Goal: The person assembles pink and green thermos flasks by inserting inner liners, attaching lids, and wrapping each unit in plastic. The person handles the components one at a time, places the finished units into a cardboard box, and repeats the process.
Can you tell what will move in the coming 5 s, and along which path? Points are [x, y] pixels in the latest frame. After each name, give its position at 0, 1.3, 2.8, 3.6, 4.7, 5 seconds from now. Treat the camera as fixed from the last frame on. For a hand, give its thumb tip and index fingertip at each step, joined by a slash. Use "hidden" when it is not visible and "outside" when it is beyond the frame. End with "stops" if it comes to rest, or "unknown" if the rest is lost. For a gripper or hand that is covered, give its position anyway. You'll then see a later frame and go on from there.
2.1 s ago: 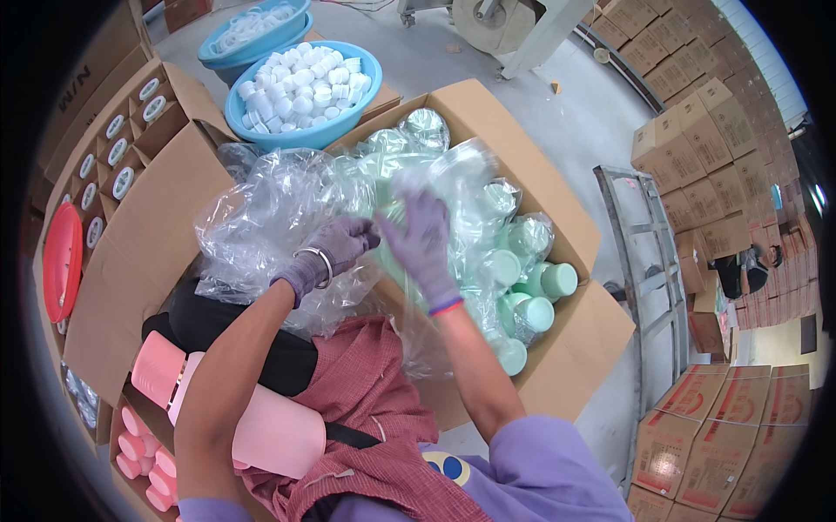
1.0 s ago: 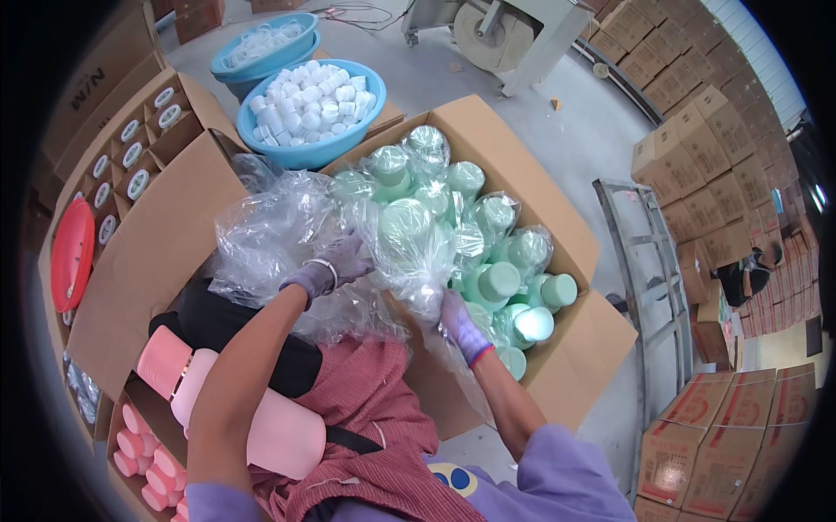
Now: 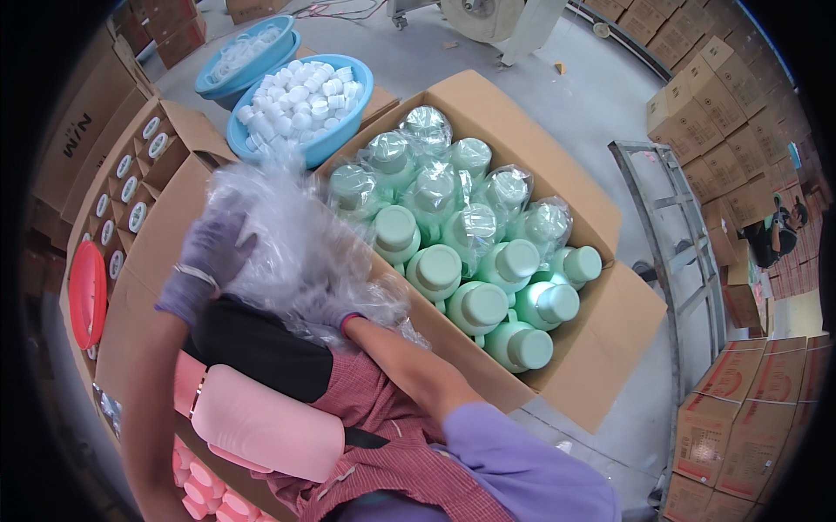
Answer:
bunch of clear plastic bags: [290, 248] [288, 247] [288, 247] [321, 276] [322, 281] [320, 283]
green thermos flask: [470, 231] [453, 238] stops
green thermos flask: [468, 162] [468, 162] [468, 162] [468, 162] [432, 132] [424, 126]
left hand: [261, 240]/[258, 207] [438, 281]/[432, 242] [378, 360]/[372, 352] [316, 312]/[331, 294] [302, 315]/[302, 308] [324, 265]/[333, 241]
right hand: [299, 304]/[303, 294] [460, 267]/[455, 258] [433, 212]/[430, 187] [499, 202]/[492, 186] [443, 164]/[430, 135] [447, 140]/[444, 140]

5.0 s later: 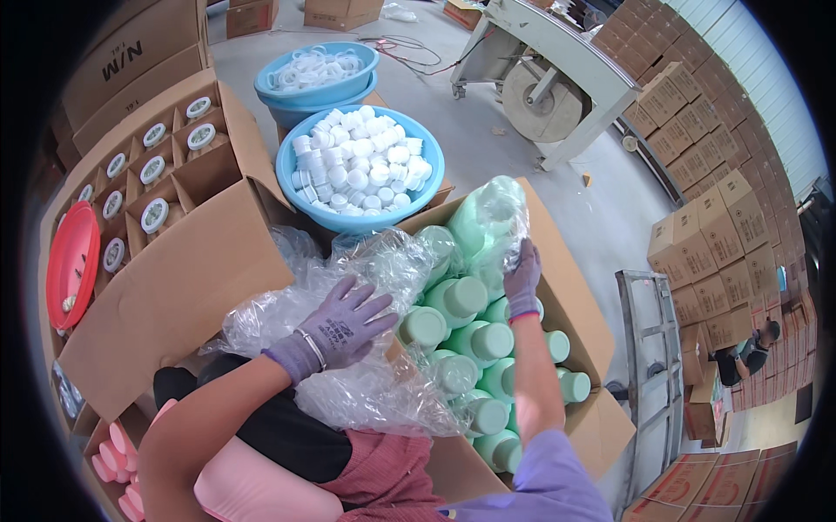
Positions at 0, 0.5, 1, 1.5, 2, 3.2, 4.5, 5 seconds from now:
bunch of clear plastic bags: [333, 339] [333, 339] [333, 339] [333, 339] [302, 345] [320, 348] [184, 330] [174, 314]
clear plastic bag: hidden hidden hidden hidden hidden hidden [144, 337] [125, 302]
green thermos flask: [490, 228] [490, 227] [506, 277] stops
left hand: [366, 346]/[383, 326] [405, 300]/[422, 265] [466, 241]/[491, 208] [451, 306]/[468, 292] [282, 365]/[288, 354] [302, 351]/[300, 344] [91, 301]/[103, 281] [60, 316]/[67, 288]
right hand: [504, 249]/[501, 247] [525, 241]/[517, 248] [497, 269]/[487, 275] [448, 321]/[446, 332] [396, 307]/[403, 283] [261, 436]/[267, 421] [231, 407]/[208, 361] [196, 238]/[209, 236]

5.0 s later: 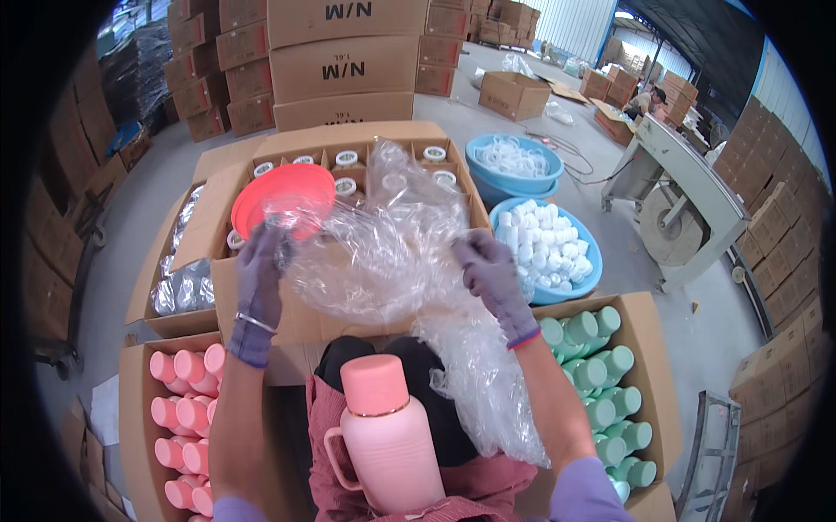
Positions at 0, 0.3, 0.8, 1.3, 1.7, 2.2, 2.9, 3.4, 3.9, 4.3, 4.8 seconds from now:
pink thermos flask: [389, 441] [389, 441] [389, 441] [389, 441] [389, 441] [389, 441] [389, 441] [389, 441] [389, 441] [379, 450] [373, 417]
bunch of clear plastic bags: [431, 287] [418, 195] [411, 220] [406, 246] [489, 362] [490, 359] [487, 327] [498, 358] stops
clear plastic bag: [359, 261] [349, 125] [376, 182] [367, 188] [308, 187] [368, 213] [285, 301] [322, 314] [337, 375] [342, 424] [344, 410]
left hand: [268, 231]/[281, 216] [374, 261]/[362, 218] [385, 239]/[360, 264] [352, 234]/[350, 236] [308, 198]/[310, 201] [340, 307]/[334, 244] [320, 291]/[281, 259] [314, 331]/[312, 316] [393, 383]/[388, 362] [349, 451]/[340, 423] [276, 460]/[280, 437]
right hand: [451, 248]/[454, 251] [465, 225]/[462, 227] [457, 250]/[516, 196] [424, 267]/[427, 260] [503, 304]/[506, 293] [466, 238]/[439, 240] [386, 316]/[393, 297] [377, 290]/[373, 284] [396, 447]/[403, 436] [442, 517]/[434, 503] [402, 515]/[408, 505]

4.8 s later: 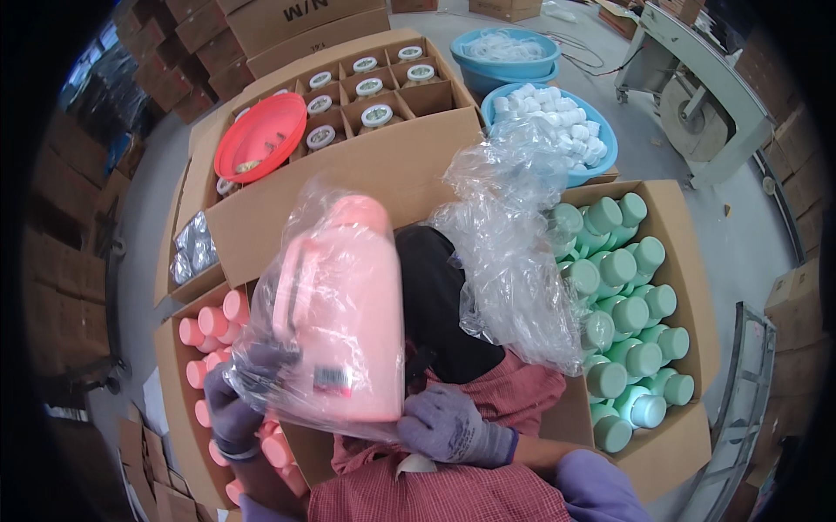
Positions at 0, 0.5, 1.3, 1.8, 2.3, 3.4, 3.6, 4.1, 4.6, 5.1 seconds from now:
pink thermos flask: [342, 320] [376, 382] [568, 288] [647, 410] [613, 423] hidden hidden hidden hidden hidden
green thermos body: [605, 425] [605, 425] [603, 428] [751, 402] [705, 315] [294, 257] [278, 228] [293, 286] [388, 313] [410, 343]
green cup lid: [613, 435] [613, 435] [615, 443] [757, 467] [749, 380] [291, 231] [222, 149] [209, 273] [271, 133] [271, 133]
green thermos base with black plug: hidden hidden hidden hidden hidden hidden hidden hidden [350, 290] [375, 274]
clear plastic bag: [327, 320] [366, 384] [557, 297] [642, 408] [616, 423] hidden hidden hidden hidden hidden
left hand: [261, 383]/[267, 359] [312, 408]/[319, 394] [486, 312]/[501, 307] [613, 409]/[606, 402] [589, 458]/[588, 449] [236, 255]/[247, 254] [215, 228]/[229, 230] [217, 267]/[233, 246] [316, 283]/[335, 290] [332, 286]/[358, 276]
right hand: [404, 436]/[408, 423] [459, 430]/[456, 413] [621, 404]/[618, 399] [790, 393]/[788, 377] [757, 305]/[757, 292] [327, 302]/[300, 193] [268, 198]/[271, 91] [267, 295]/[202, 226] [305, 178]/[294, 152] [414, 295]/[399, 277]

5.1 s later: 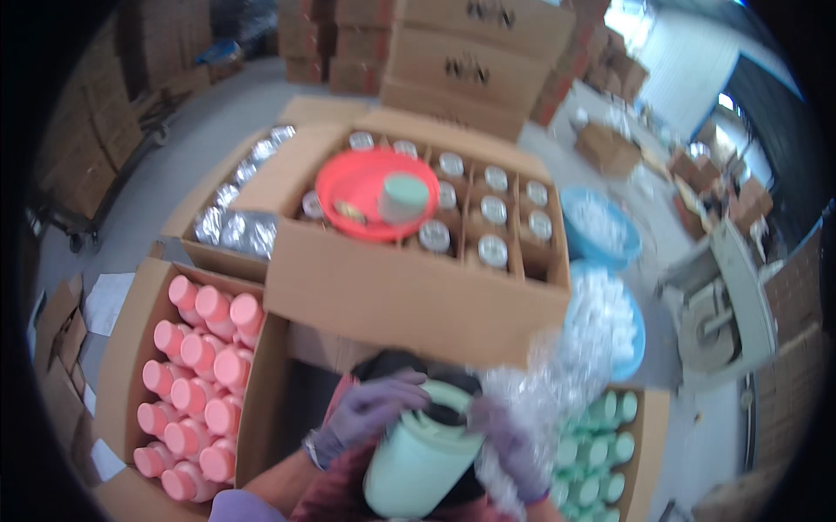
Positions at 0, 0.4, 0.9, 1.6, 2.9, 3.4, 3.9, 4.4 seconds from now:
green thermos body: [418, 459] [413, 472] [412, 468] [412, 464] [412, 464] [402, 471] [407, 481] [425, 514]
green thermos base with black plug: [441, 411] [443, 428] [438, 417] [418, 311] [354, 349] [428, 416] [436, 449] outside
glass inner liner: [492, 252] [492, 252] [492, 252] [485, 257] [415, 428] hidden hidden hidden
left hand: [399, 401]/[421, 401] [359, 396]/[398, 398] [361, 422]/[381, 364] [393, 312]/[400, 301] [323, 352]/[350, 340] [402, 439]/[423, 416] [407, 398]/[445, 407] [423, 476]/[430, 474]
right hand: [466, 442]/[463, 424] [486, 445]/[495, 407] [487, 427]/[490, 386] [482, 262]/[490, 232] [421, 426]/[420, 410] [469, 401]/[441, 392] [480, 478]/[461, 457] outside/[471, 490]

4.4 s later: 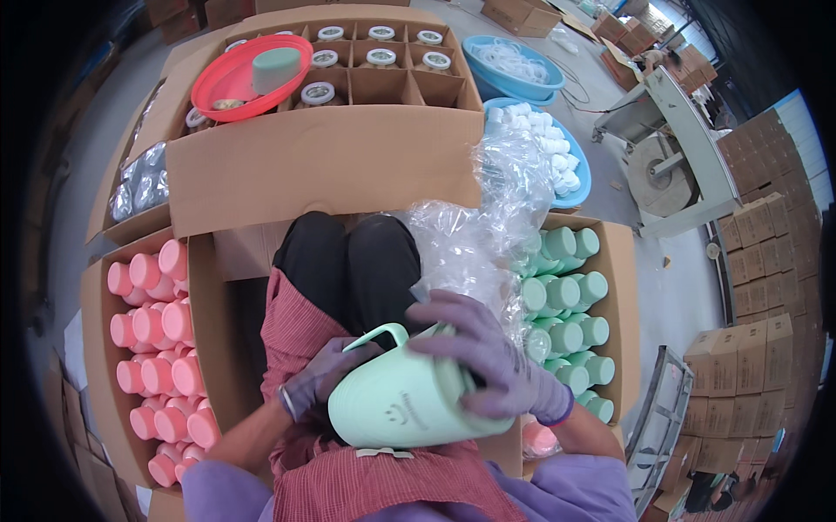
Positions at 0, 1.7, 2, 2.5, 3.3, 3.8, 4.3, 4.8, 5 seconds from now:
green thermos body: [405, 398] [325, 282] [335, 310] [302, 307] [235, 296] [262, 275] [272, 247] [243, 248] [202, 229]
green thermos base with black plug: [470, 385] [388, 217] [388, 249] [298, 230] hidden hidden hidden hidden hidden
white stopper: hidden hidden hidden hidden [572, 184] [548, 154] [462, 182] [356, 224] [255, 144]
left hand: [380, 351]/[390, 348] [264, 234]/[284, 240] [270, 268]/[292, 274] [229, 259]/[241, 257] [216, 306]/[225, 294] [245, 306]/[261, 287] [258, 303]/[268, 295] [219, 299]/[224, 290] [197, 292]/[202, 270]
right hand: [451, 414]/[416, 343] [430, 243]/[419, 208] [398, 260]/[398, 235] [295, 300]/[237, 226] [565, 183]/[571, 173] [549, 158]/[556, 149] [405, 227]/[409, 210] [334, 112]/[339, 89] [264, 78]/[286, 37]

